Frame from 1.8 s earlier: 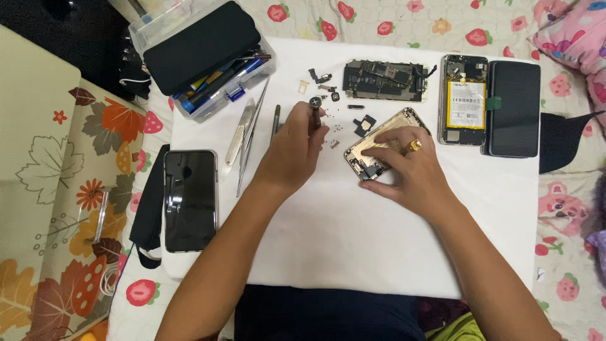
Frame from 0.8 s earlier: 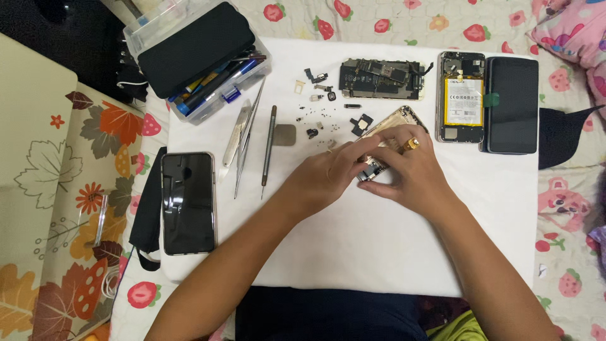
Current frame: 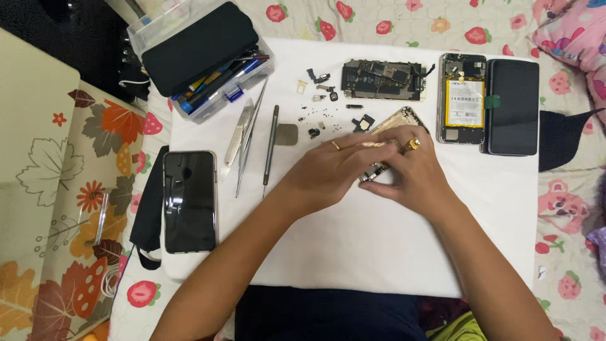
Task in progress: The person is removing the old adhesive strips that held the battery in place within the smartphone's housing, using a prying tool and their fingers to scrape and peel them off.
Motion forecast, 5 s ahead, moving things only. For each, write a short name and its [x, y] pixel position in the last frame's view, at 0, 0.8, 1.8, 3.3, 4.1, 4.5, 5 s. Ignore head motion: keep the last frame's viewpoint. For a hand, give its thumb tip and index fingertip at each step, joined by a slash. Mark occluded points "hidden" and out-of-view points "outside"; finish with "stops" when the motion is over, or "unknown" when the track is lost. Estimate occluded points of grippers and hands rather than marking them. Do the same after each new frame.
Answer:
brass-handled screwdriver: hidden [366, 160] [301, 114] hidden hidden [313, 114] [296, 107]
left hand: [368, 164]/[388, 155] [360, 166]/[372, 145] [312, 124]/[309, 108] [359, 147]/[374, 138] [358, 146]/[370, 119] [320, 127]/[320, 103] [303, 119]/[301, 105]

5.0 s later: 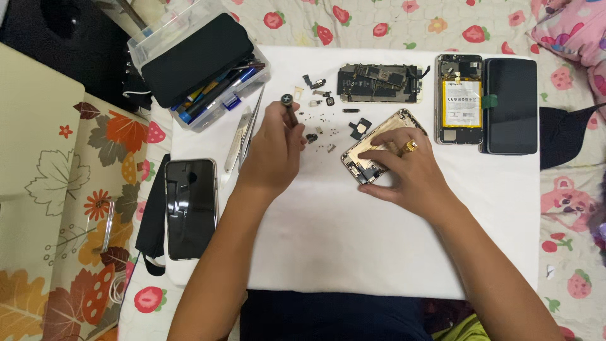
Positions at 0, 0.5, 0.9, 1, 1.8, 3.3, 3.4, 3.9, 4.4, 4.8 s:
brass-handled screwdriver: [292, 114] [336, 134] [351, 142] [352, 143] hidden [305, 124] [330, 133] [349, 148] hidden hidden
left hand: [299, 125]/[297, 111] [340, 147]/[333, 113] [352, 155]/[353, 126] [351, 156]/[356, 129] [358, 155]/[372, 138] [318, 134]/[310, 111] [336, 147]/[328, 111] [349, 160]/[356, 134] [348, 160]/[361, 141] [361, 161]/[367, 154]

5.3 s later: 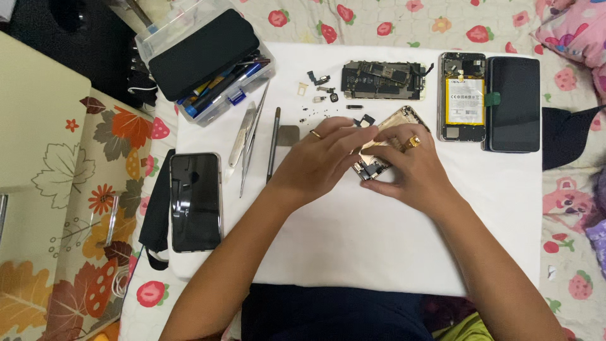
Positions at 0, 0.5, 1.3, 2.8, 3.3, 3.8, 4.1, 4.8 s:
brass-handled screwdriver: hidden hidden [307, 122] [399, 131] stops
dark gray pointed tweezers: [255, 120] [255, 120] [255, 120] [259, 100] [334, 145] [336, 145] [336, 146] [338, 152]
left hand: [357, 154]/[370, 135] [352, 153]/[357, 132] [310, 134]/[306, 120] [260, 104]/[254, 106] [344, 153]/[344, 145] [345, 155]/[345, 149] stops
right hand: [359, 184]/[364, 154] [359, 184]/[364, 154] [352, 180]/[357, 154] [384, 151]/[387, 147] [387, 156]/[390, 151] stops

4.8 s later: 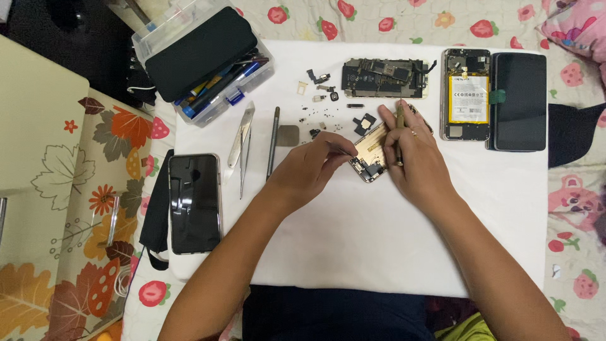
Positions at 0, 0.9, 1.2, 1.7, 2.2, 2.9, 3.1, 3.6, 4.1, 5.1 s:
gold phone back housing: [383, 145] [383, 145] [383, 146] [387, 158] [393, 149] [389, 152] [389, 153] [387, 152] [384, 152] [388, 170]
brass-handled screwdriver: [400, 127] [398, 127] [399, 127] [411, 134] [435, 119] [427, 121] [425, 122] [425, 123] [424, 123] [411, 134]
dark gray pointed tweezers: [339, 152] [339, 151] [338, 148] [323, 138] [334, 146] [335, 150] [335, 149] [338, 150] [327, 139] [288, 122]
left hand: [346, 157]/[347, 149] [346, 155]/[348, 149] [345, 156]/[346, 148] [339, 147]/[333, 136] [343, 149]/[338, 140] [349, 152]/[340, 148] [348, 149]/[342, 144] [351, 149]/[345, 144] [345, 142]/[331, 134] [296, 134]/[292, 123]
right hand: [390, 154]/[392, 150] [389, 153]/[391, 149] [388, 152]/[391, 149] [384, 191]/[405, 156] [391, 174]/[419, 144] [381, 176]/[414, 146] [379, 174]/[411, 146] [377, 175]/[411, 149] [373, 175]/[409, 149] [379, 196]/[398, 158]

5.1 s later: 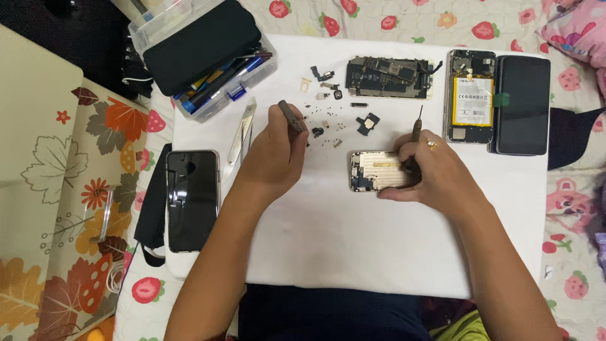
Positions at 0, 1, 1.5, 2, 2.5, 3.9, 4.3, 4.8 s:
gold phone back housing: [391, 170] [387, 171] [389, 171] [384, 162] [388, 155] [396, 156] stops
brass-handled screwdriver: [416, 135] [421, 184] [338, 134] [350, 162] [364, 174] [379, 183] stops
dark gray pointed tweezers: [293, 119] [239, 145] stops
left hand: [299, 132]/[297, 120] [291, 142]/[291, 132] [342, 145]/[346, 132] [346, 174]/[349, 158] [357, 186]/[357, 176] [373, 194]/[377, 177] stops
right hand: [381, 197]/[402, 159] [403, 183]/[393, 161] [380, 200]/[382, 141] [410, 170]/[379, 155] [397, 187]/[394, 176] [409, 189]/[415, 171] [407, 194]/[410, 178] [404, 189]/[413, 177]

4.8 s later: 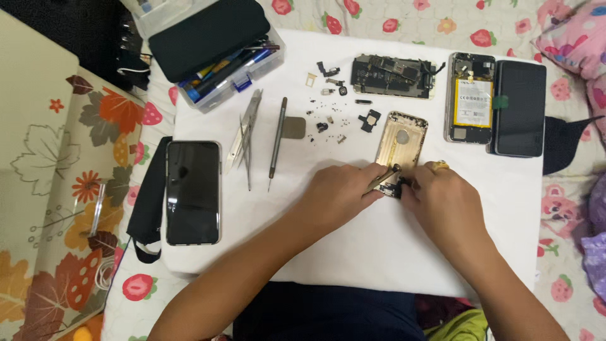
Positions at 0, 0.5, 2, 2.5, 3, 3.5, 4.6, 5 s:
brass-handled screwdriver: [381, 179] [267, 127] [266, 139] stops
dark gray pointed tweezers: [244, 139] hidden [397, 131] [393, 135] [390, 133] [385, 133] [379, 132] [370, 126]
left hand: [376, 188]/[379, 173] [268, 137]/[261, 136] [404, 147]/[402, 128] [397, 151]/[396, 133] [397, 149]/[394, 132] [395, 150]/[391, 134] [388, 146]/[383, 131] [382, 138]/[373, 126]
right hand: [405, 187]/[414, 175] [403, 187]/[410, 176] [403, 199]/[414, 186] [400, 197]/[416, 185] [399, 197]/[415, 184] [399, 197]/[415, 184] [407, 183]/[405, 174] [407, 178]/[405, 175]

